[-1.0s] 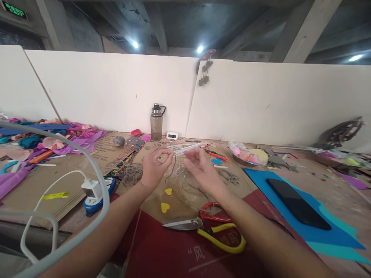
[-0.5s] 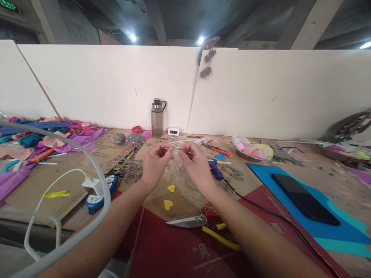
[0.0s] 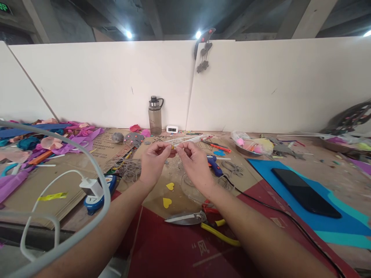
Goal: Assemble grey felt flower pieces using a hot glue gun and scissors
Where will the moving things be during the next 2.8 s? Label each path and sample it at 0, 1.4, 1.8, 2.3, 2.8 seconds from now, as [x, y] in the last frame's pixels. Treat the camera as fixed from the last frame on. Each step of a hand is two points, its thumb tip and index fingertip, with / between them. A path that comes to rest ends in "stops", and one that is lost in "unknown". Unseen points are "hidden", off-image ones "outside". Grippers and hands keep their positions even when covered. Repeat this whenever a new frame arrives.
right hand: [178, 148]/[178, 152] [178, 150]/[179, 154] [179, 148]/[181, 157] [180, 149]/[182, 157] [183, 151]/[184, 156]

